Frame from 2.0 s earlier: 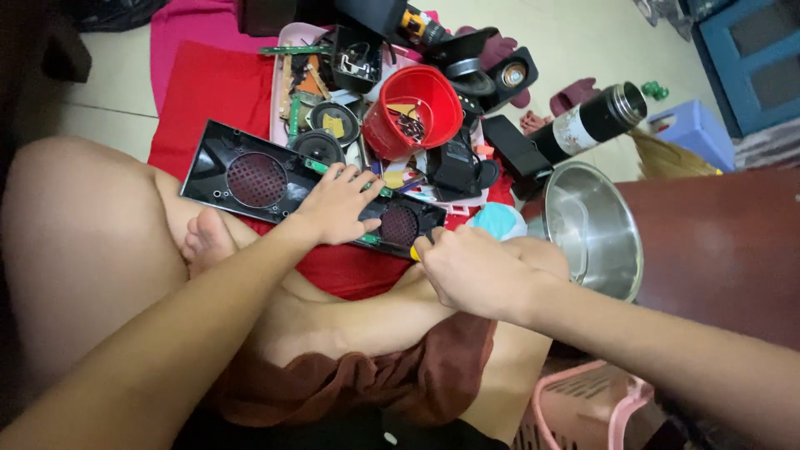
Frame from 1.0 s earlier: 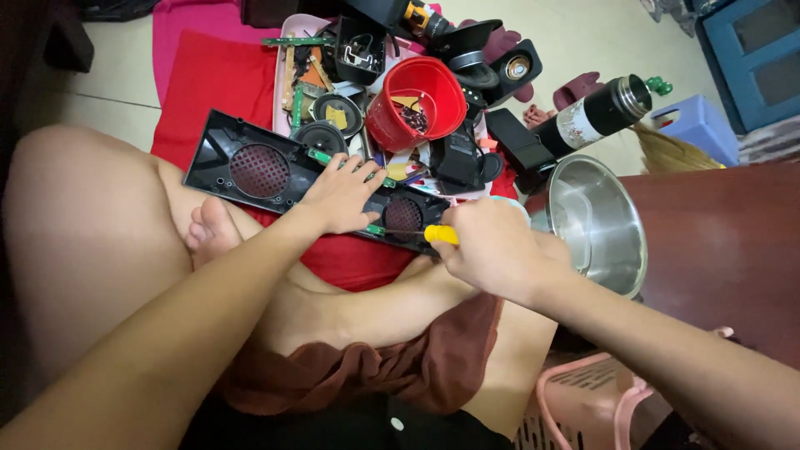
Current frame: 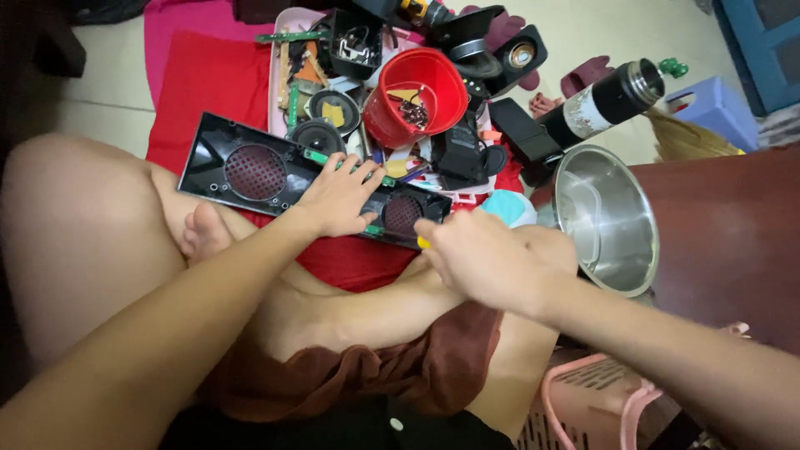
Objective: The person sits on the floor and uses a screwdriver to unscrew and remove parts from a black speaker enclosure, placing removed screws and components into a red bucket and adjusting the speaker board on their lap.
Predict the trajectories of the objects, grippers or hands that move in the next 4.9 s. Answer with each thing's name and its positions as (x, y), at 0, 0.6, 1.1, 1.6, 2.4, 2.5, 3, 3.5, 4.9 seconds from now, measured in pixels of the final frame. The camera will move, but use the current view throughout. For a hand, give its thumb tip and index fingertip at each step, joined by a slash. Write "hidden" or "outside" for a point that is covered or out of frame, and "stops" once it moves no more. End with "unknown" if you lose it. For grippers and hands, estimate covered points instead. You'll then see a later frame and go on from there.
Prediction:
yellow and red screwdriver: (424, 241) (431, 251) (430, 248) (481, 235) (465, 223) stops
left hand: (373, 217)/(380, 172) (372, 219)/(378, 174) (372, 215)/(383, 168) (382, 223)/(395, 181) (382, 233)/(372, 223) (380, 236)/(370, 224) (377, 240)/(372, 225) (332, 226)/(325, 216) (347, 229)/(338, 215)
right hand: (435, 253)/(438, 244) (442, 264)/(438, 252) (429, 247)/(441, 251) (500, 235)/(491, 243) (478, 216)/(477, 224) (476, 217)/(474, 224) stops

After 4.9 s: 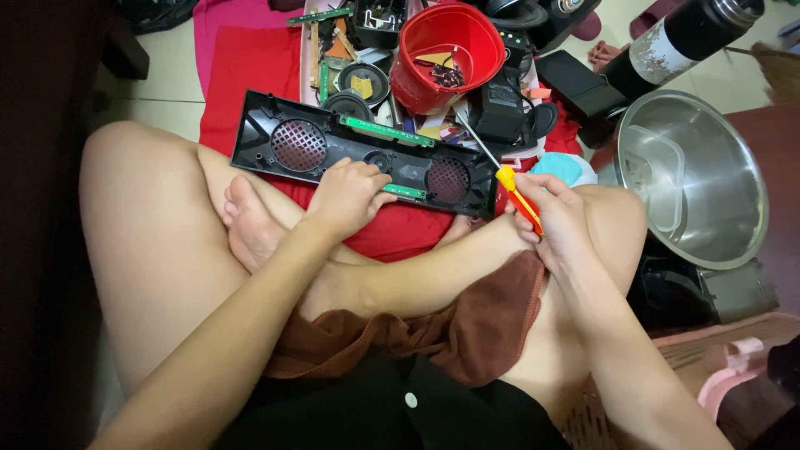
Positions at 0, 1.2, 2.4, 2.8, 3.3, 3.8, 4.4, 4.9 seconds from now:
black speaker enclosure panel: (368, 157) (365, 161) (370, 156) (369, 158) (371, 166) (389, 163) (392, 170) (393, 152)
yellow and red screwdriver: (505, 176) (527, 156) (497, 144) stops
small metal screw: hidden hidden hidden hidden (548, 50) (594, 146) (441, 178) (482, 197)
left hand: (394, 197)/(385, 185) (389, 185)/(385, 183) (387, 170)/(379, 176) (388, 176)/(380, 180) (392, 191)/(387, 188) (408, 196)/(401, 186) (348, 139)/(346, 110) (362, 114)/(353, 97)
right hand: (519, 171)/(518, 179) (544, 174)/(540, 155) (462, 69)/(476, 71) (474, 59)/(481, 49) (538, 65)/(544, 55) (593, 157)/(584, 147) (446, 186)/(434, 176) (479, 208)/(473, 201)

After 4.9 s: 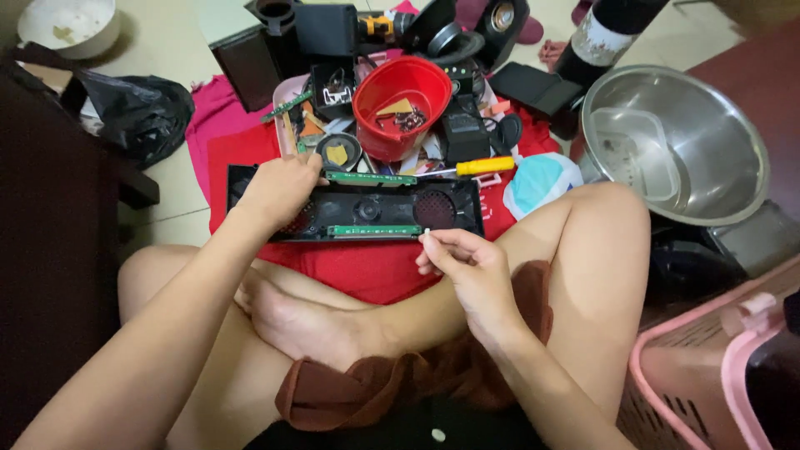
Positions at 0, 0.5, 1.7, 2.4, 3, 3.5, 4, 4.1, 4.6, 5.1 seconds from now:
black speaker enclosure panel: (358, 207) (418, 214) (443, 248) (441, 244) (441, 246) (441, 245) (442, 247) (441, 246) (440, 239) (432, 229)
small metal screw: (426, 233) (436, 187) hidden hidden hidden hidden hidden hidden hidden hidden
left hand: (319, 184)/(308, 172) (354, 217)/(343, 219) (400, 243)/(394, 231) (403, 241)/(396, 233) (404, 241)/(396, 233) (403, 252)/(397, 238) (402, 254)/(398, 240) (399, 254)/(397, 240) (398, 251)/(397, 239) (387, 226)/(391, 205)
right hand: (425, 244)/(422, 237) (448, 204)/(449, 191) (417, 242)/(421, 240) (425, 238)/(419, 244) (422, 242)/(416, 249) (414, 244)/(416, 243) (413, 241)/(412, 241) (416, 241)/(415, 242) (411, 241)/(409, 239) (439, 222)/(433, 228)

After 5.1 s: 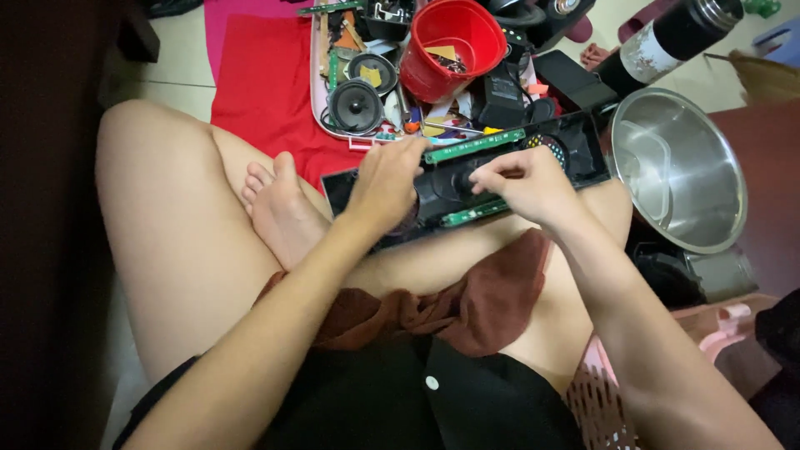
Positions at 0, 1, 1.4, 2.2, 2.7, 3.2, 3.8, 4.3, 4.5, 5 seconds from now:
left hand: (419, 166)/(431, 144) (428, 151)/(448, 137) (427, 154)/(447, 136) (428, 153)/(449, 137) (428, 154)/(449, 139) (427, 156)/(448, 139) (425, 159)/(450, 140) (425, 157)/(448, 141) (425, 158)/(448, 143) (422, 163)/(445, 149)
right hand: (480, 178)/(472, 182) (450, 209)/(449, 202) (446, 216)/(446, 208) (454, 214)/(449, 210) (450, 216)/(448, 211) (448, 219)/(446, 212) (444, 225)/(445, 217) (446, 227)/(445, 217) (444, 226)/(445, 219) (441, 231)/(441, 224)

